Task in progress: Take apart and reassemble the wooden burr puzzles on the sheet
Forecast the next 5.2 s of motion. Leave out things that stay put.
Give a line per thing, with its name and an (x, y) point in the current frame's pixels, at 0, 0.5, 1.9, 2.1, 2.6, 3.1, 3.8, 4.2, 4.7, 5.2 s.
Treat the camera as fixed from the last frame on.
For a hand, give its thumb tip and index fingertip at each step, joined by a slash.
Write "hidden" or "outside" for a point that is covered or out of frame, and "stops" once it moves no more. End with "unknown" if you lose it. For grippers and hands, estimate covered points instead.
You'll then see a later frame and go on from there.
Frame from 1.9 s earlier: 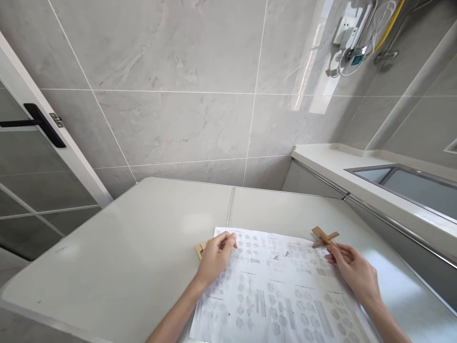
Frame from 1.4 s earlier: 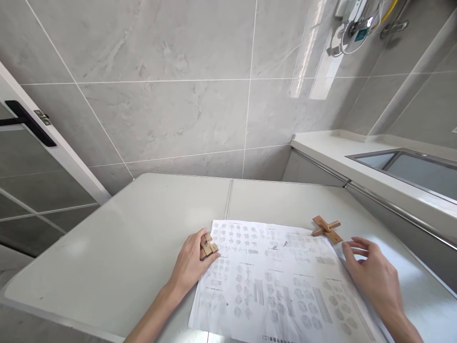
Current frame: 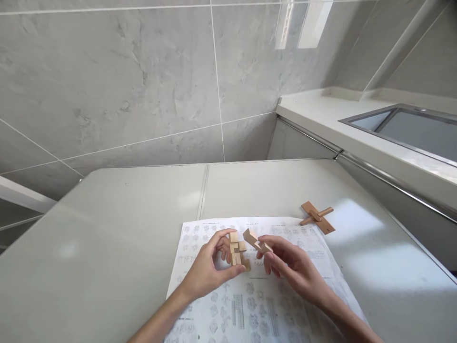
light wooden block burr puzzle: (240, 250) (248, 262) (223, 269) (228, 276) (232, 286) (232, 284) (235, 290) (278, 243) (296, 234) (296, 234)
left hand: (246, 266)/(238, 233) (259, 290)/(253, 247) (240, 274)/(229, 235) (243, 280)/(235, 242) (246, 290)/(242, 253) (248, 300)/(241, 251) (245, 300)/(243, 246) (235, 265)/(233, 243) (236, 261)/(236, 253) (235, 259)/(236, 257)
right hand: (267, 254)/(256, 244) (259, 261)/(255, 259) (249, 263)/(244, 253) (248, 269)/(245, 259) (246, 277)/(244, 267) (255, 263)/(250, 251) (251, 264)/(258, 285) (276, 229)/(280, 242) (267, 240)/(274, 249) (249, 259)/(253, 265)

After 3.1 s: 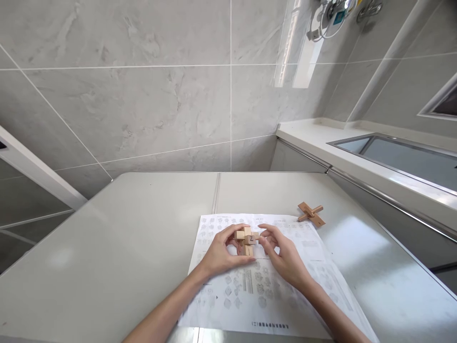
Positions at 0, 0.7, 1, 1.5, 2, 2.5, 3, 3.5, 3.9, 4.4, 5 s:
light wooden block burr puzzle: (247, 239) (250, 242) (279, 219) (292, 213) stops
left hand: (257, 262)/(251, 229) (255, 261)/(253, 225) (247, 237)/(244, 225) (247, 236)/(246, 234) (246, 234)/(246, 237) (226, 216)/(227, 220) (226, 219)/(227, 223) (227, 220)/(227, 224) (228, 220)/(228, 224) (229, 221)/(230, 225) (231, 223)/(231, 227)
right hand: (262, 237)/(257, 232) (259, 235)/(264, 255) (277, 215)/(281, 226) (271, 222)/(276, 232) (257, 231)/(260, 241) (269, 223)/(268, 234) (263, 233)/(265, 243) (265, 235)/(266, 243) (291, 215)/(290, 221) (306, 210)/(303, 206) (312, 211)/(309, 222)

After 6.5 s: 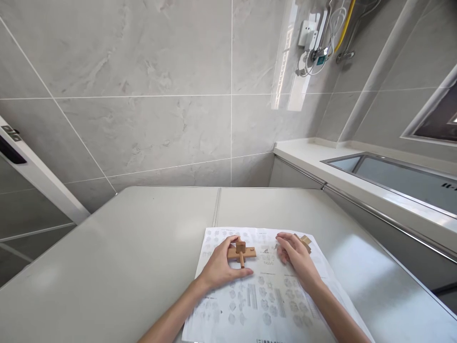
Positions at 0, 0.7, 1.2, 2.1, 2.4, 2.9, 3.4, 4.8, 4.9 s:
dark wooden flat-slat cross puzzle: (241, 252) (244, 257) (245, 257) (243, 258) (244, 262) (245, 262) (248, 267) (244, 262) (244, 263)
left hand: (252, 275)/(242, 239) (257, 286)/(247, 245) (257, 286)/(247, 242) (251, 278)/(245, 239) (253, 288)/(247, 241) (252, 285)/(247, 240) (254, 283)/(252, 245) (251, 285)/(245, 243) (250, 281)/(244, 241)
right hand: (278, 235)/(278, 238) (257, 256)/(254, 255) (255, 257)/(250, 253) (256, 260)/(251, 257) (255, 261)/(251, 261) (256, 268)/(252, 252) (251, 281)/(250, 244) (254, 263)/(249, 266) (253, 265)/(248, 269)

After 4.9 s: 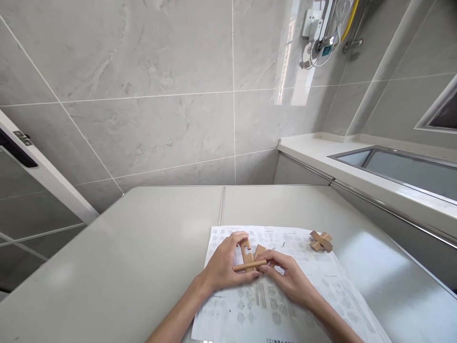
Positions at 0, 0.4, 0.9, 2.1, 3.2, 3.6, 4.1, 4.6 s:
left hand: (257, 279)/(251, 239) (256, 272)/(256, 250) (252, 264)/(259, 250) (245, 256)/(255, 253) (246, 253)/(245, 239) (242, 250)/(245, 243) (264, 295)/(257, 241) (261, 284)/(256, 240)
right hand: (260, 263)/(255, 266) (259, 263)/(257, 267) (263, 260)/(262, 266) (267, 273)/(267, 276) (268, 248)/(266, 255) (267, 250)/(265, 250) (265, 257)/(258, 249) (265, 263)/(254, 248)

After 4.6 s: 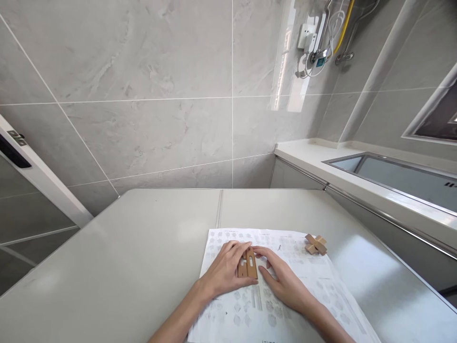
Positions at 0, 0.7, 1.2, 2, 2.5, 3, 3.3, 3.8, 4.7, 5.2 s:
dark wooden flat-slat cross puzzle: (247, 266) (217, 235) (220, 235) (213, 236) stops
light wooden block burr puzzle: (316, 245) (316, 245) (316, 245) (278, 234) (252, 238) (254, 245) (255, 246) (260, 252) (258, 251) (262, 253)
left hand: (259, 287)/(254, 244) (225, 239)/(216, 223) (231, 238)/(225, 223) (260, 245)/(259, 239) (259, 239)/(256, 229) (264, 251)/(255, 231) (264, 254)/(257, 233) (266, 267)/(266, 241) (265, 260)/(263, 240) (267, 266)/(270, 241)
right hand: (263, 266)/(252, 252) (263, 266)/(254, 255) (286, 258)/(279, 254) (287, 231)/(284, 239) (259, 239)/(255, 240) (257, 250)/(265, 260) (257, 245)/(261, 259) (264, 254)/(267, 273) (262, 251)/(264, 275) (266, 244)/(263, 262)

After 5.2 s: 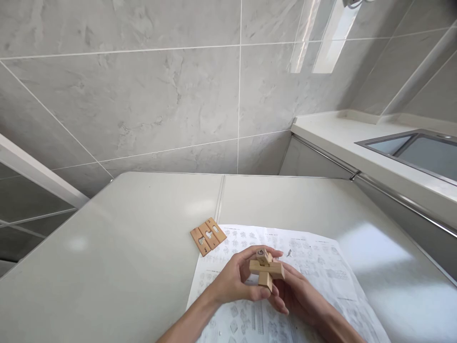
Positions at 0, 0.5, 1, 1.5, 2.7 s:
light wooden block burr puzzle: (266, 269) (259, 258) (254, 253) (258, 261) (252, 270)
light notched wooden puzzle piece: hidden (249, 264) (244, 249) (208, 272) (197, 280)
left hand: (273, 301)/(278, 256) (277, 283)/(263, 238) (259, 258)/(246, 231) (216, 274)/(207, 253) (256, 285)/(251, 300)
right hand: (272, 262)/(267, 281) (268, 262)/(258, 268) (266, 262)/(258, 270) (267, 263)/(257, 270) (257, 270)/(252, 266)

